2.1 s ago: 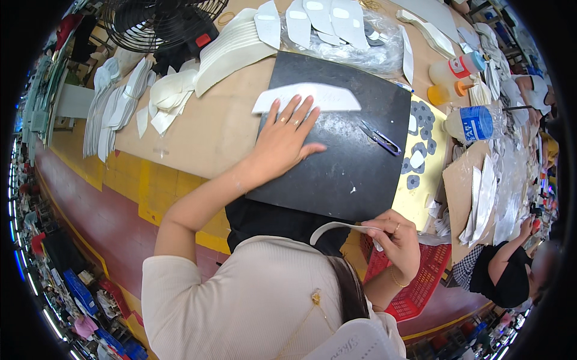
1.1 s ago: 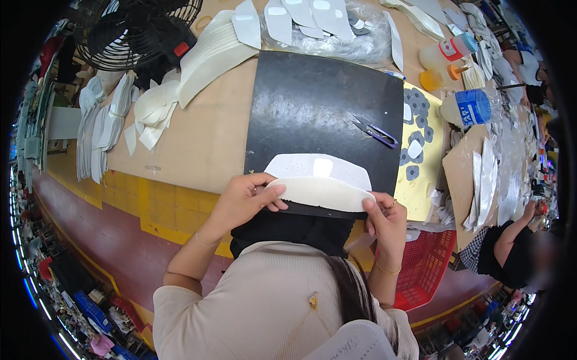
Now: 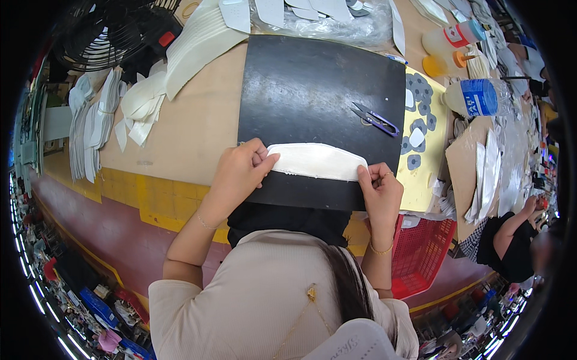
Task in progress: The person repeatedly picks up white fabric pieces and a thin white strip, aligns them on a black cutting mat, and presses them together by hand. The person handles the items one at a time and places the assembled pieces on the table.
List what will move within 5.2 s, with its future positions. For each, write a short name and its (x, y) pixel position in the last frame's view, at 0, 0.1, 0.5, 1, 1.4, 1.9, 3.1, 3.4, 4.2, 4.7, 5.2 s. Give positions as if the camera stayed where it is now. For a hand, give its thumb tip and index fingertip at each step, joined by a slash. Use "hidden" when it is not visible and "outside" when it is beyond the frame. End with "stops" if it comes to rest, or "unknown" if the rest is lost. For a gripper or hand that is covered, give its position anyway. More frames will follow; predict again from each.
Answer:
cream curved strip: (317, 162) (317, 163) (323, 161) (323, 161) (323, 161) (315, 157) (490, 175) stops
cream curved strip: hidden hidden hidden hidden hidden (325, 123) (364, 76) (393, 169) (366, 180) (338, 241) (316, 190)
white fabric piece with patch: (398, 27) (398, 27) (398, 27) (398, 27) (398, 27) (398, 27) (398, 27) (398, 27) (413, 33) (343, 170) (314, 161)
left hand: (277, 155)/(263, 163) (276, 156)/(259, 163) (294, 185)/(294, 164) (303, 192)/(308, 151) (295, 171)/(304, 152) (283, 136)/(283, 131) (323, 129)/(350, 123) (339, 160)/(358, 157) (428, 39)/(413, 33) (308, 153)/(310, 140) (277, 192)/(273, 192)
right hand: (360, 168)/(365, 174) (359, 168)/(366, 174) (374, 179)/(376, 152) (362, 190)/(360, 161) (341, 177)/(351, 156) (350, 165)/(368, 151) (463, 179)/(470, 166) (410, 176)/(395, 146) (383, 175)/(376, 165) (343, 234)/(334, 220) (355, 193)/(349, 181)

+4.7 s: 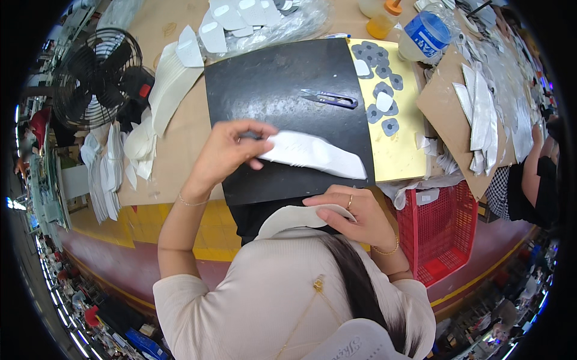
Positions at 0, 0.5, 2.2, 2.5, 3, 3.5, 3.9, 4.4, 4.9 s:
cream curved strip: (302, 216) (283, 177) (286, 168) (284, 164) (284, 164) (302, 166) (480, 104) (474, 109) (474, 109)
white fabric piece with patch: (313, 154) (289, 155) (289, 155) hidden hidden hidden hidden hidden hidden
left hand: (269, 147)/(270, 136) (259, 190)/(258, 192) (245, 171)/(234, 186) (264, 188)/(256, 164) (282, 199)/(274, 161) (299, 196)/(295, 157) (289, 186)/(271, 156) (223, 135)/(191, 114) (169, 121)/(157, 118)
right hand: (320, 213)/(307, 201) (328, 172)/(322, 163) (337, 162)/(347, 159) (295, 178)/(277, 155) (360, 177)/(359, 149) (325, 172)/(339, 167) (498, 160)/(495, 164) (456, 142)/(446, 121) (295, 150)/(290, 140)

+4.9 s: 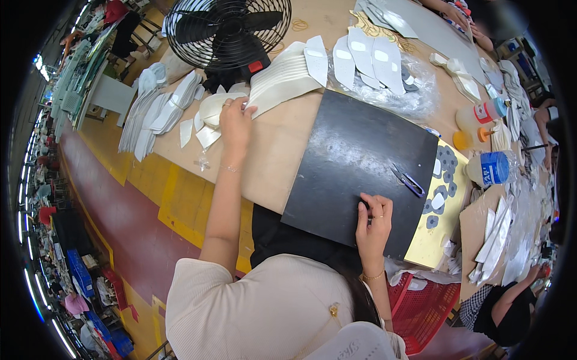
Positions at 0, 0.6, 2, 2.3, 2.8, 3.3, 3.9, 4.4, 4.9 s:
small stack of cream strips: (281, 94) (346, 142) (371, 217) (367, 221) (372, 227) (374, 227) (374, 226) (371, 225) (353, 235)
left hand: (255, 108)/(244, 96) (294, 160)/(295, 154) (360, 232)/(378, 206) (361, 243)/(380, 201) (361, 248)/(389, 218) (361, 247)/(389, 218) (363, 243)/(383, 211) (370, 211)/(367, 213) (369, 211)/(366, 216)
right hand: (361, 205)/(362, 195) (379, 206)/(407, 185) (373, 227)/(397, 219) (387, 234)/(399, 222) (393, 228)/(392, 223) (392, 227)/(391, 224) (383, 226)/(384, 224) (376, 226)/(379, 226) (367, 233)/(373, 212)

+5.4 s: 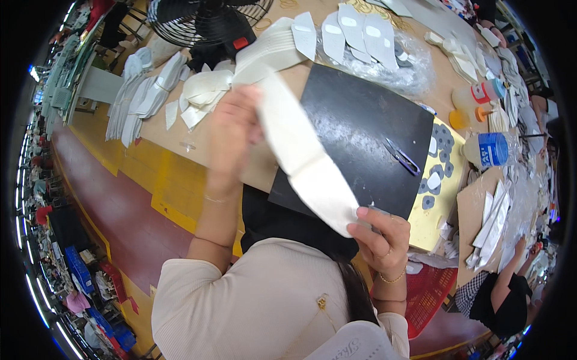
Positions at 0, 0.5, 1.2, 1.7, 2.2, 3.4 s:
small stack of cream strips: (282, 121) (219, 66) (274, 85) stops
cream curved strip: (326, 193) (375, 216) (363, 193) (334, 180) (320, 158) (343, 106)
cream curved strip: hidden (364, 208) (352, 186) (314, 165) (299, 191) (358, 81)
clear plastic film: hidden (374, 192) (373, 181) (299, 144) (286, 135) (372, 193)
left hand: (250, 89)/(259, 95) (158, 87)/(173, 83) (342, 219)/(339, 177) (333, 175)/(336, 164) (318, 163)/(320, 147) (306, 51)/(297, 44)
right hand: (356, 228)/(355, 228) (403, 230)/(414, 230) (391, 210)/(406, 212) (416, 206)/(424, 199) (329, 181)/(336, 167) (383, 202)/(392, 184)

